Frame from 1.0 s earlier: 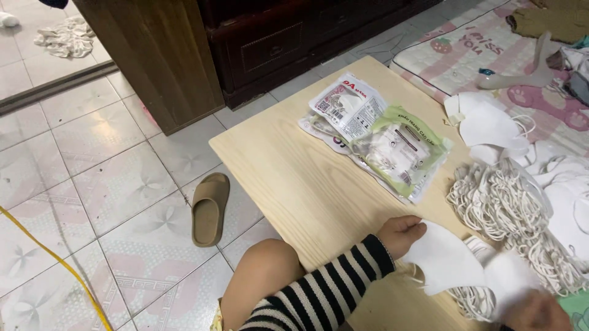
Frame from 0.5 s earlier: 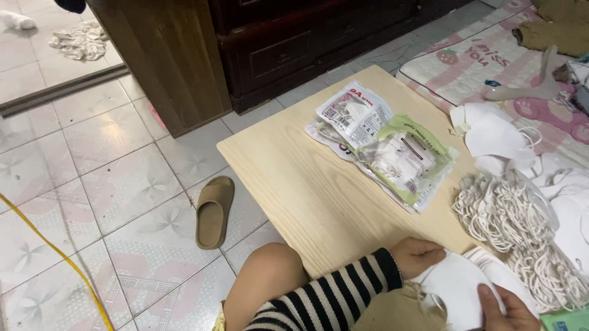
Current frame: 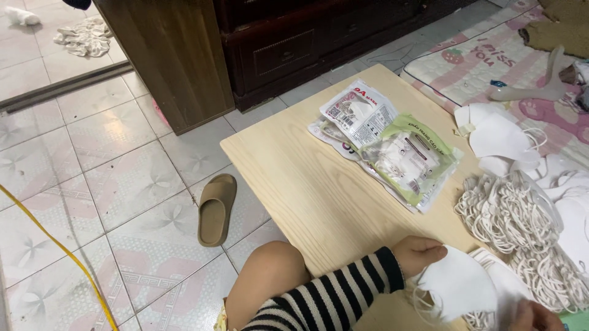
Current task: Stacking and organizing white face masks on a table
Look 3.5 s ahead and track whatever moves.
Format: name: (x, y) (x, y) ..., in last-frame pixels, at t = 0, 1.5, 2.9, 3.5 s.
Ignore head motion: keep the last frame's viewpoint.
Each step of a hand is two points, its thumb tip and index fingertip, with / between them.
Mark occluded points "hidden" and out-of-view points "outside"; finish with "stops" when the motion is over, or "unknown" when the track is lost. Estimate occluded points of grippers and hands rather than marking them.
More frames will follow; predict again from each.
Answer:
stack of white face masks: (455, 285) (434, 289) (430, 280) (435, 289)
white face mask: (509, 292) (442, 284) hidden hidden
white face mask: hidden (510, 292) (521, 325) (444, 287)
left hand: (446, 251)/(440, 260) (433, 249)/(440, 253) (424, 242)/(431, 244) (440, 252)/(447, 253)
right hand: (518, 299)/(528, 298) (464, 285)/(467, 287) (536, 322)/(548, 319) (468, 286)/(477, 286)

